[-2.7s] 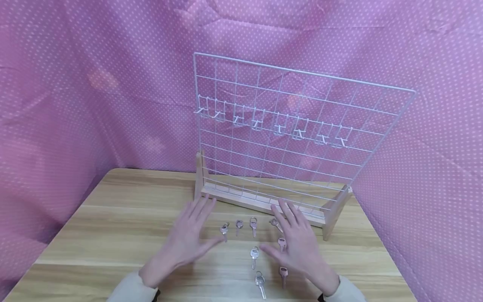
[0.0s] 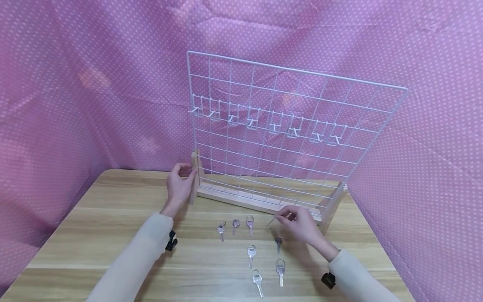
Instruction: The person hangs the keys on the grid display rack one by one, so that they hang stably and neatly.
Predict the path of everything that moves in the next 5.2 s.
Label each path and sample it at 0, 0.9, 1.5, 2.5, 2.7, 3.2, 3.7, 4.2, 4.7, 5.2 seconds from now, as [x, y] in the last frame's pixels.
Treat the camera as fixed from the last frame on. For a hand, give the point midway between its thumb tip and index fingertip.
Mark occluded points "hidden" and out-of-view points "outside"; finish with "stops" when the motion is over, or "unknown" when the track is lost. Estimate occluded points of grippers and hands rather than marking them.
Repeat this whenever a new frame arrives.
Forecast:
silver key with ring: [271, 221] [313, 184] [335, 156] [334, 153] stops
right hand: [274, 217] [318, 179] [339, 152] [332, 160] [314, 181] [289, 212] [277, 233] stops

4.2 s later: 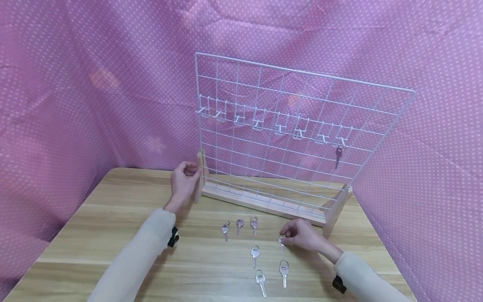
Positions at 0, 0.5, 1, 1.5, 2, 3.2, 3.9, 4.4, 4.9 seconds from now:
silver key with ring: [281, 243] [281, 243] [279, 244] [289, 219] [302, 196] [317, 153] stops
right hand: [278, 238] [278, 239] [280, 237] [289, 216] [302, 190] [324, 146] [312, 177] [290, 224] [281, 260]

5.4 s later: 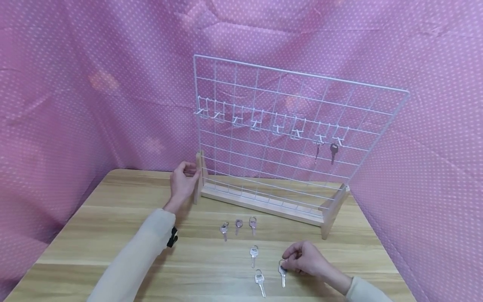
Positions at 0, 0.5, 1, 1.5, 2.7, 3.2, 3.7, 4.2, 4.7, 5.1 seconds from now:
silver key with ring: [283, 273] [283, 273] [284, 274] [277, 248] [292, 175] [296, 154] [296, 150] [294, 150] stops
right hand: [280, 262] [280, 266] [280, 264] [278, 244] [293, 166] [299, 142] [298, 140] [294, 147] [282, 196] [267, 234]

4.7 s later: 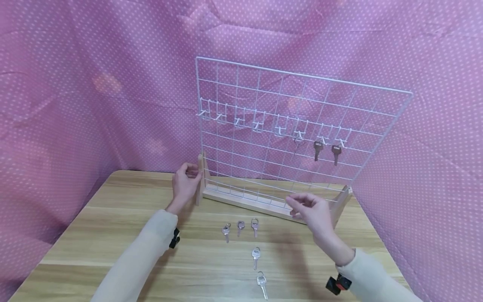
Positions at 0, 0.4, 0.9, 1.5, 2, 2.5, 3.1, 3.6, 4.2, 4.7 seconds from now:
silver key with ring: [262, 284] [262, 284] [262, 284] [261, 285] [262, 284] [264, 285] [262, 250] [257, 216] [261, 168] [271, 145]
right hand: [284, 198] [270, 235] [262, 270] [257, 278] [258, 279] [260, 277] [262, 243] [256, 212] [264, 161] [273, 142]

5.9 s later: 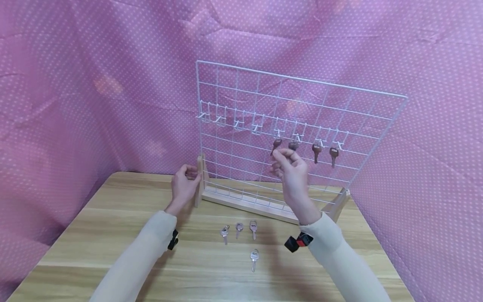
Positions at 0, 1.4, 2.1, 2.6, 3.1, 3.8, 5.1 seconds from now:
silver key with ring: [254, 258] [254, 258] [255, 260] [256, 261] [255, 243] [254, 196] [249, 143]
right hand: [272, 152] [253, 251] [252, 254] [252, 253] [254, 239] [253, 189] [250, 133]

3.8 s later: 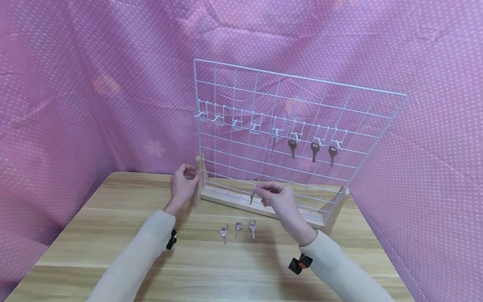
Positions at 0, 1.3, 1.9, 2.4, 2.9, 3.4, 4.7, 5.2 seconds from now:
silver key with ring: [253, 195] [247, 143] [251, 141] stops
left hand: [195, 171] [195, 171] [195, 171] [195, 171] [195, 172] [195, 172] [192, 173] [204, 200]
right hand: [252, 189] [248, 132] [252, 130] [260, 143] [291, 170] [331, 191] [341, 195] [341, 196]

